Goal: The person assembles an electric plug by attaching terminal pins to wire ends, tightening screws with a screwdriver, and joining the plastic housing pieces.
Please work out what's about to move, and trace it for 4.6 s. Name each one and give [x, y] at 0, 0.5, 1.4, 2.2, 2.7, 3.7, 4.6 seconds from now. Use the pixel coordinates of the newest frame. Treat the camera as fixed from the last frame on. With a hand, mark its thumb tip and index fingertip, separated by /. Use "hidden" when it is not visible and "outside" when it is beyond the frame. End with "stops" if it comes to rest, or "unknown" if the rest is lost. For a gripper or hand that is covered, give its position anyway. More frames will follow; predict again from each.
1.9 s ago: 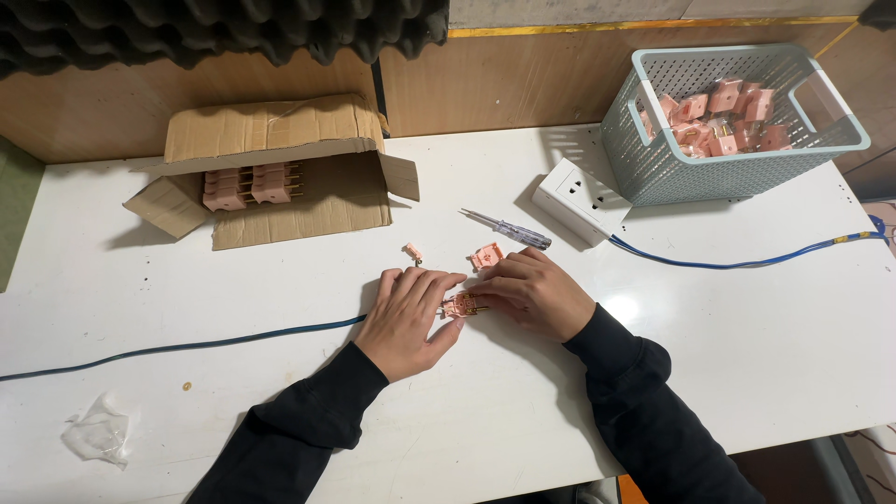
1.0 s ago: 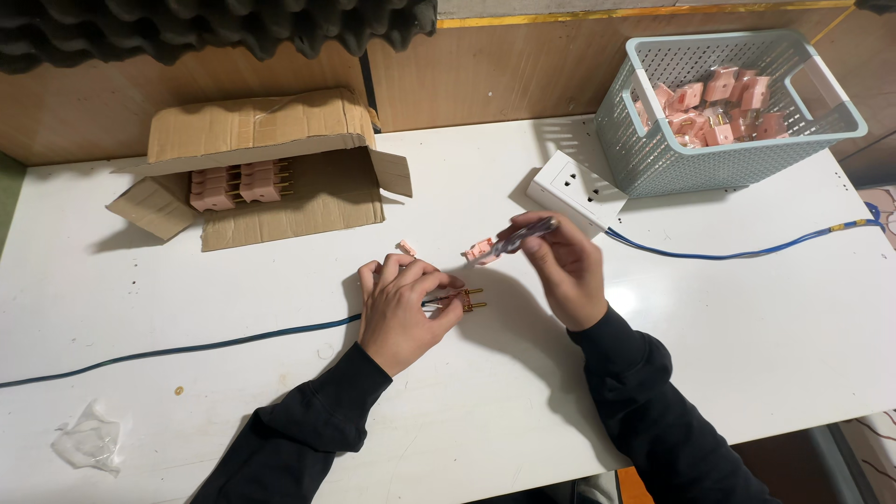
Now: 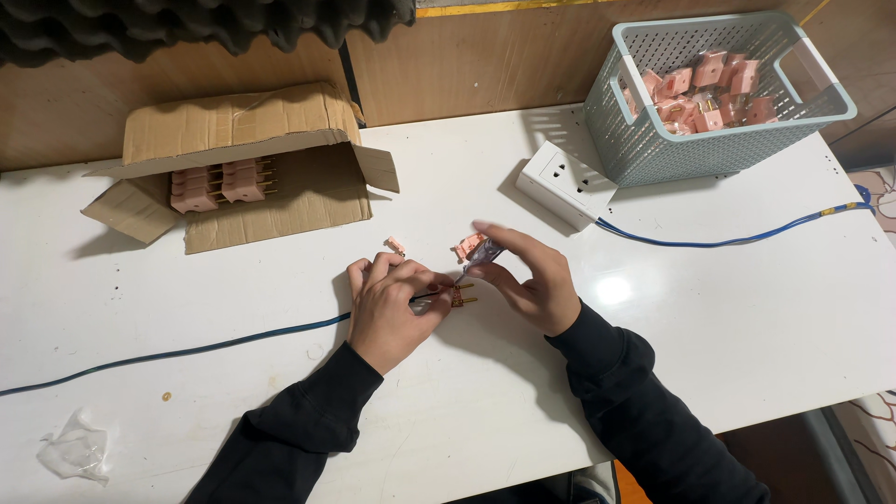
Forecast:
clear-handled screwdriver: [476, 259] [463, 267] stops
left hand: [455, 294]/[446, 287] [456, 293]/[447, 289] [452, 313]/[447, 292] stops
right hand: [473, 269]/[477, 228] [470, 264]/[451, 237] [463, 276]/[446, 247] [456, 272]/[455, 239] stops

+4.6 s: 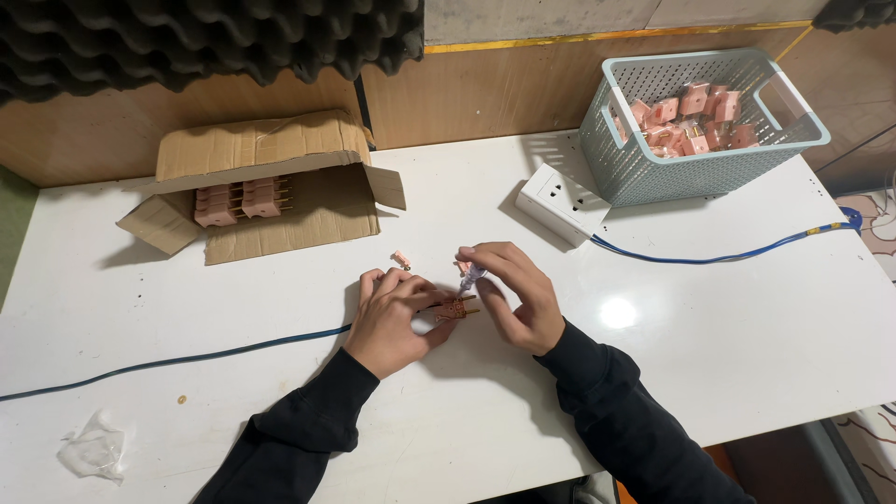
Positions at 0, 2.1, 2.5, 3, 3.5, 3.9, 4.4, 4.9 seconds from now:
clear-handled screwdriver: [470, 277] [500, 233] stops
left hand: [460, 324]/[453, 303] outside/[439, 503] [470, 327]/[463, 304] [461, 316]/[457, 296] [458, 313]/[453, 291] [452, 300]/[447, 296] [448, 298]/[442, 298] [448, 311]/[444, 304]
right hand: [480, 278]/[460, 254] [486, 289]/[478, 274] [473, 318]/[471, 304] [466, 310]/[470, 305] [464, 298]/[465, 299] [462, 296]/[461, 291] [462, 293]/[452, 287] [472, 293]/[467, 287]

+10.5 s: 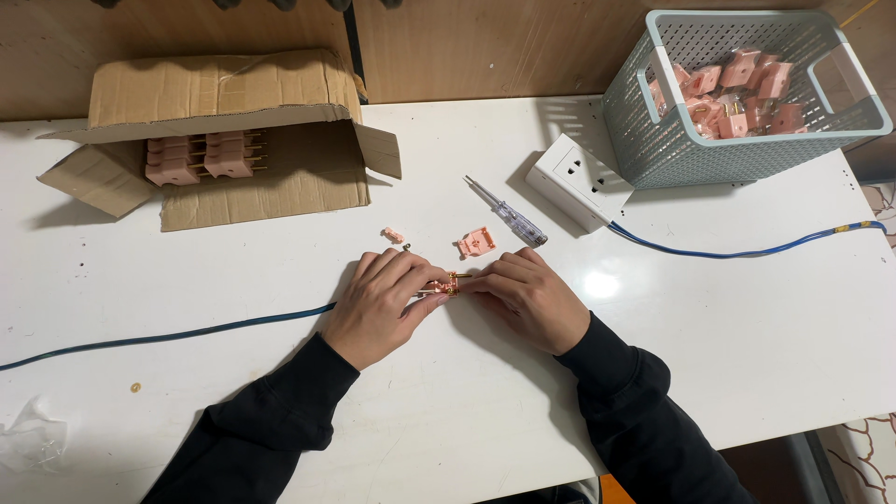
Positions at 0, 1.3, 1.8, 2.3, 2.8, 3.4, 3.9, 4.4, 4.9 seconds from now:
clear-handled screwdriver: [510, 216] [510, 216] [507, 216] [526, 209] [526, 233] [482, 263] [471, 280] stops
left hand: [443, 293]/[443, 283] [445, 293]/[448, 286] [445, 300]/[446, 278] [457, 301]/[450, 286] stops
right hand: [475, 295]/[467, 292] [479, 295]/[466, 297] [510, 242]/[513, 215] [535, 225]/[538, 211] [534, 233]/[541, 203] [476, 275]/[486, 245] [468, 294]/[462, 259] [470, 280]/[457, 254] [469, 286]/[447, 263]

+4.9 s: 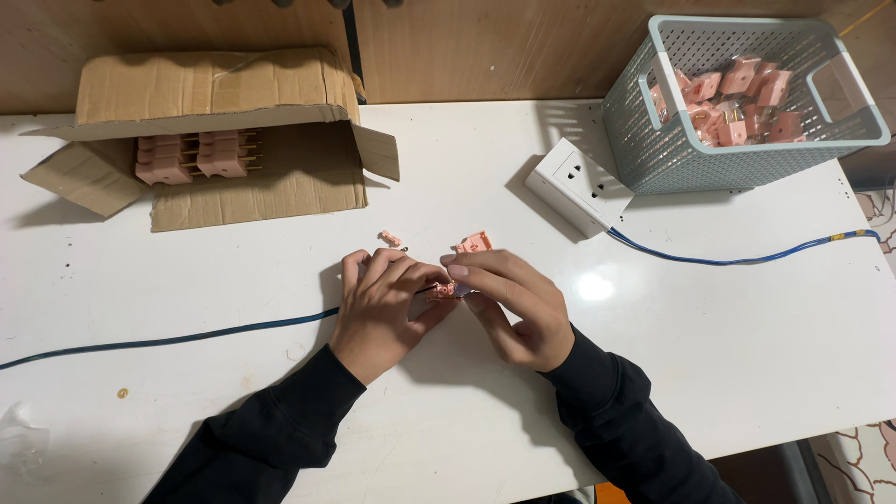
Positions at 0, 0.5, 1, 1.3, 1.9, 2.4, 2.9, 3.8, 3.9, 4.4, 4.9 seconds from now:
clear-handled screwdriver: [463, 287] [469, 289] [468, 284] [467, 282] [471, 281] [473, 281] stops
right hand: [468, 294]/[446, 271] [464, 297]/[459, 273] [464, 296]/[456, 265] [464, 294]/[461, 265] [470, 291]/[464, 261] [478, 287]/[458, 256] [466, 292]/[465, 259] [462, 291]/[465, 257] [463, 285]/[470, 253] [463, 283]/[473, 251] [466, 289]/[466, 257]

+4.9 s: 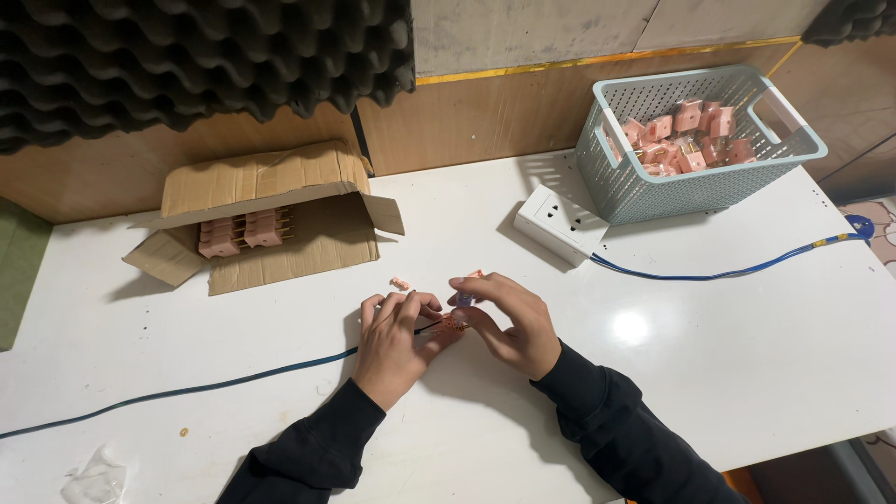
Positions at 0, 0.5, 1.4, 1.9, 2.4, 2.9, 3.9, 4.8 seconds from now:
clear-handled screwdriver: [463, 300] [513, 245] [509, 251] [509, 251] [506, 252] [504, 254] [484, 291] [474, 301]
small pink cord clamp: [399, 283] [399, 283] [433, 297] [448, 315] [444, 321] [443, 327] hidden hidden
left hand: [457, 334]/[436, 312] [403, 296]/[379, 280] [435, 314]/[415, 294] [456, 328]/[438, 317] [457, 332]/[431, 323] [459, 338]/[455, 293] [453, 337]/[457, 295] [465, 339]/[455, 321]
right hand: [456, 311]/[451, 283] [512, 249]/[532, 235] [515, 256]/[522, 227] [515, 256]/[519, 229] [513, 257]/[518, 230] [509, 260]/[513, 229] [486, 294]/[472, 263] [468, 310]/[457, 284]

